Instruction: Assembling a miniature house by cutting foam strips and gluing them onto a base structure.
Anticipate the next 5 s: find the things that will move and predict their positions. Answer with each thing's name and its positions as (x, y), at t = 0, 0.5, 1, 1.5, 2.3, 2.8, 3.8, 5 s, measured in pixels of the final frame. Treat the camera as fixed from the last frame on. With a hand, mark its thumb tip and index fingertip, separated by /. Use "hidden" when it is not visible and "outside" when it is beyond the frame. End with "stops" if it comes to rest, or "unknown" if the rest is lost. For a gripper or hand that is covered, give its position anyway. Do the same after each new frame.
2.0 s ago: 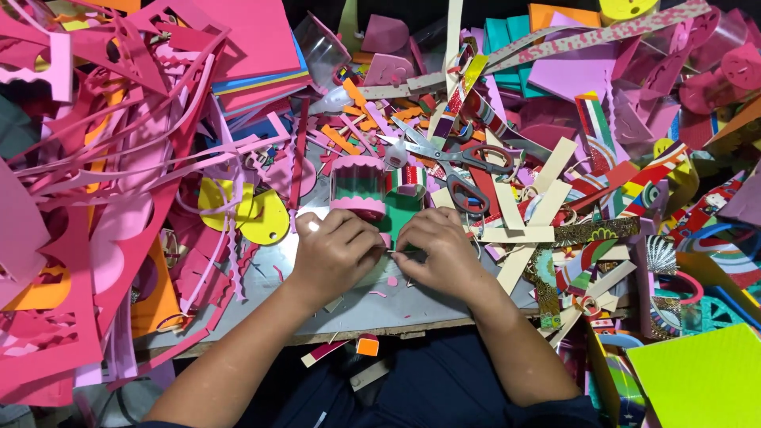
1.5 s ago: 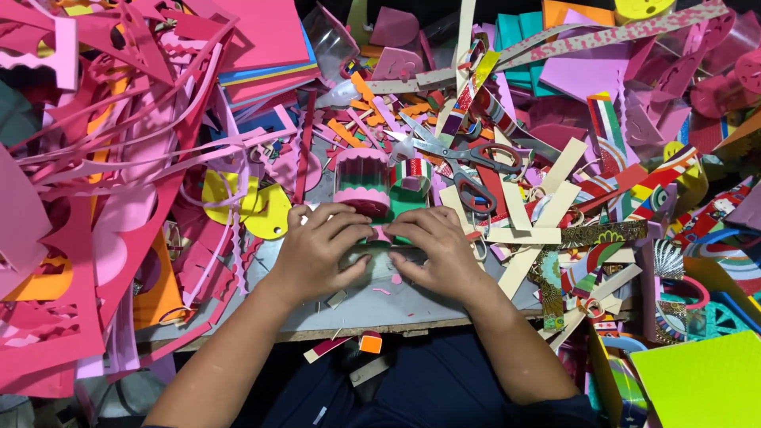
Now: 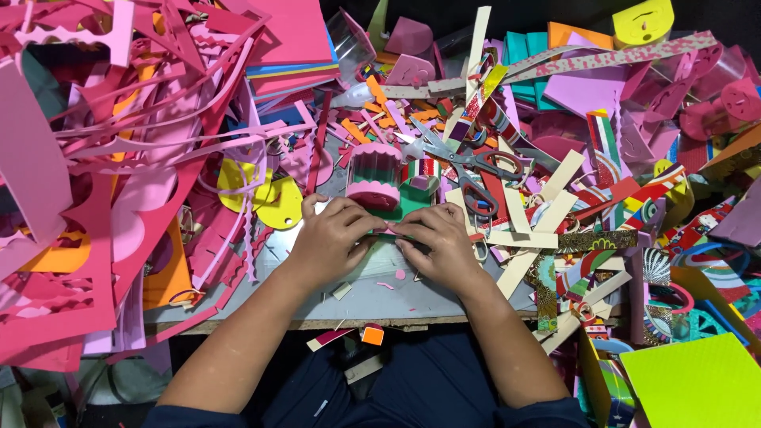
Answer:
miniature foam house with green base and pink cylinder: (392, 190) (384, 190) (382, 187) (394, 184) (394, 184) (379, 191) (371, 151) (370, 154)
small white glue bottle: (414, 150) (436, 145) (439, 134) (471, 167) (438, 200) (451, 183) (456, 181) (446, 186)
left hand: (372, 237)/(382, 224) (368, 236)/(378, 220) (366, 229)/(375, 216) (245, 241)/(354, 139) (242, 158)/(336, 109) (346, 234)/(349, 221) (366, 194)/(366, 200) (366, 193)/(365, 202)
right hand: (398, 240)/(393, 233) (442, 160)/(444, 128) (431, 146)/(430, 131) (448, 180)/(455, 164) (408, 211)/(419, 206) (449, 194)/(455, 173) (449, 182)/(455, 174) (435, 185)/(445, 179)

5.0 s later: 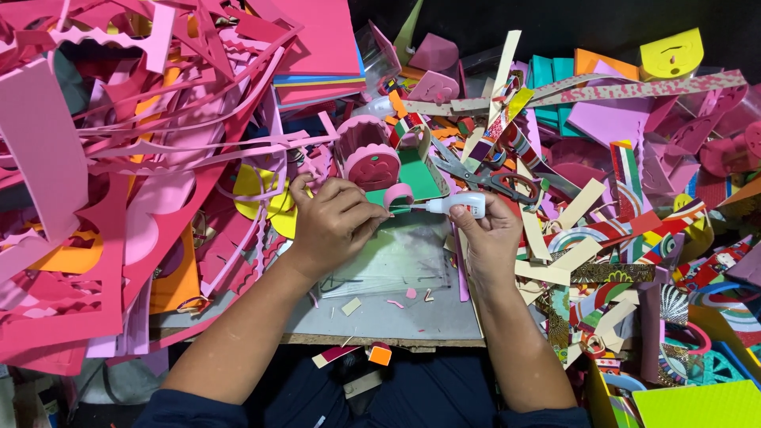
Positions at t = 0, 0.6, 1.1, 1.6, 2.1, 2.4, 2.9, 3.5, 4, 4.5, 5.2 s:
small white glue bottle: (461, 206) (461, 206) (462, 207) (479, 199) (491, 195) (493, 195) (496, 194) (493, 191) (493, 189) (473, 201) (467, 204)
left hand: (380, 207)/(378, 217) (380, 209)/(379, 217) (380, 209)/(379, 217) (378, 213)/(380, 216) (372, 219)/(371, 218) (367, 219)/(366, 215) (370, 219)/(379, 201) (370, 222)/(374, 196) (372, 222)/(377, 188) (385, 218)/(394, 208) (377, 213)/(387, 209)
right hand: (450, 204)/(459, 197) (449, 206)/(460, 199) (450, 206)/(461, 198) (472, 200)/(481, 193) (488, 193)/(492, 188) (490, 195)/(492, 187) (495, 195)/(497, 187) (495, 194)/(497, 185) (496, 191)/(496, 182) (470, 202)/(468, 196) (459, 203)/(463, 194)

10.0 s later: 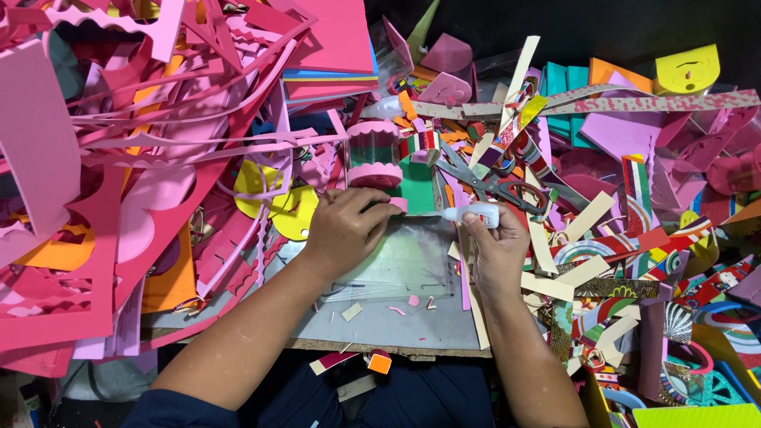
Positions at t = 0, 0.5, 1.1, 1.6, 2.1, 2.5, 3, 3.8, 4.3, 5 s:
miniature foam house with green base and pink cylinder: (391, 175) (396, 170) (394, 171) (395, 171) (394, 170) (395, 170) (396, 171) (395, 175) (396, 174) (425, 194)
small white glue bottle: (476, 215) (490, 218) (482, 217) (481, 218) (481, 216) (492, 214) (509, 211) (485, 184) (469, 175) (483, 190)
left hand: (385, 213)/(393, 213) (403, 216)/(406, 208) (399, 211)/(402, 204) (399, 209)/(403, 205) (399, 210)/(403, 205) (404, 219)/(406, 207) (403, 219)/(409, 197) (399, 222)/(411, 190) (399, 223)/(412, 186) (305, 181)/(320, 169)
right hand: (460, 215)/(469, 207) (458, 215)/(466, 210) (459, 217)/(470, 211) (459, 218)/(470, 212) (459, 218)/(470, 213) (470, 213)/(480, 205) (482, 210)/(491, 203) (454, 185)/(468, 166) (441, 185)/(466, 143) (493, 183)/(517, 143)

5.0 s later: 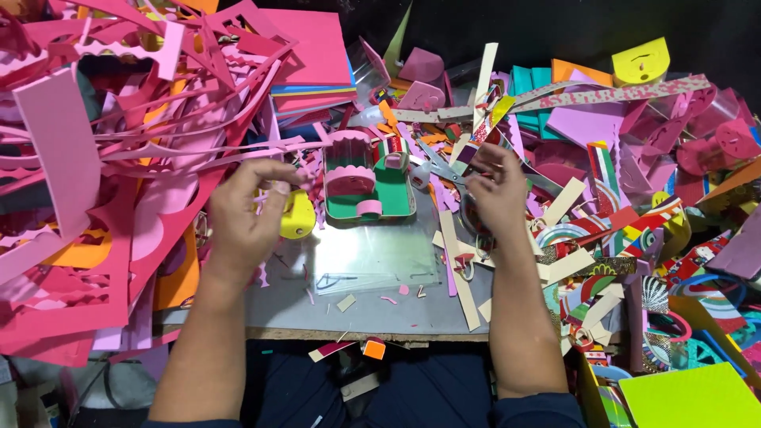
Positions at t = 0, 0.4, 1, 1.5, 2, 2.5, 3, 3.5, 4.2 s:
miniature foam house with green base and pink cylinder: (367, 180) (367, 180) (367, 180) (367, 180) (367, 180) (367, 180) (363, 176) (364, 179) (387, 201)
small white glue bottle: (420, 176) (420, 176) (420, 176) (420, 176) (420, 176) (420, 176) (420, 176) (449, 146) (447, 152)
long red foam strip: hidden hidden hidden hidden (289, 56) (424, 169) (314, 85) (318, 99) (348, 132)
multicolored patterned cardboard strip: hidden hidden (512, 245) (494, 213) (479, 202) (479, 202) hidden hidden hidden
left hand: (285, 185)/(299, 174) (264, 170)/(279, 161) (292, 171)/(302, 158) (310, 190)/(296, 185) (281, 156)/(270, 149) (385, 195)/(403, 179) (347, 214)/(323, 128) (338, 196)/(330, 145) (359, 205)/(359, 176)
right hand: (467, 182)/(485, 144) (448, 236)/(448, 221) (510, 199)/(516, 186) (523, 173)/(535, 166) (520, 172)/(525, 167) (403, 175)/(400, 162) (441, 197)/(437, 189) (458, 155)/(453, 143) (464, 165)/(462, 160)

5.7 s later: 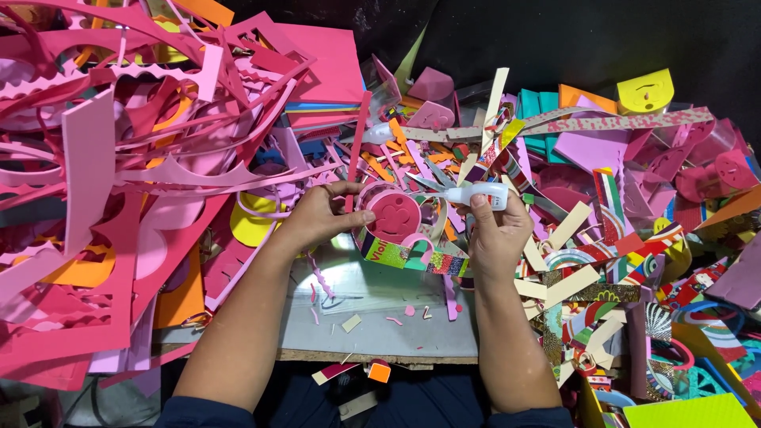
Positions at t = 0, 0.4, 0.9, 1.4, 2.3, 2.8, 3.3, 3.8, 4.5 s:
miniature foam house with green base and pink cylinder: (407, 227) (407, 227) (408, 227) (408, 227) (407, 227) (407, 227) (405, 230) (390, 263) (408, 326)
small white glue bottle: (482, 196) (483, 197) (481, 200) (481, 201) (476, 204) (478, 204) (493, 193) (450, 196) hidden
long red foam strip: (357, 149) (357, 148) (357, 148) (356, 149) (357, 149) (357, 150) (357, 150) (362, 161) (414, 200)
left hand: (369, 220)/(367, 190) (368, 219)/(366, 190) (368, 219)/(368, 191) (369, 220)/(366, 191) (368, 220)/(366, 190) (368, 219)/(366, 191) (365, 222)/(365, 192) (356, 237)/(367, 200) (380, 302)/(407, 244)
right hand: (477, 193)/(478, 185) (477, 195)/(480, 188) (476, 200)/(481, 193) (476, 201)/(480, 195) (468, 202)/(472, 197) (469, 203)/(473, 198) (481, 195)/(494, 186) (431, 201)/(459, 168) (409, 219)/(403, 214)

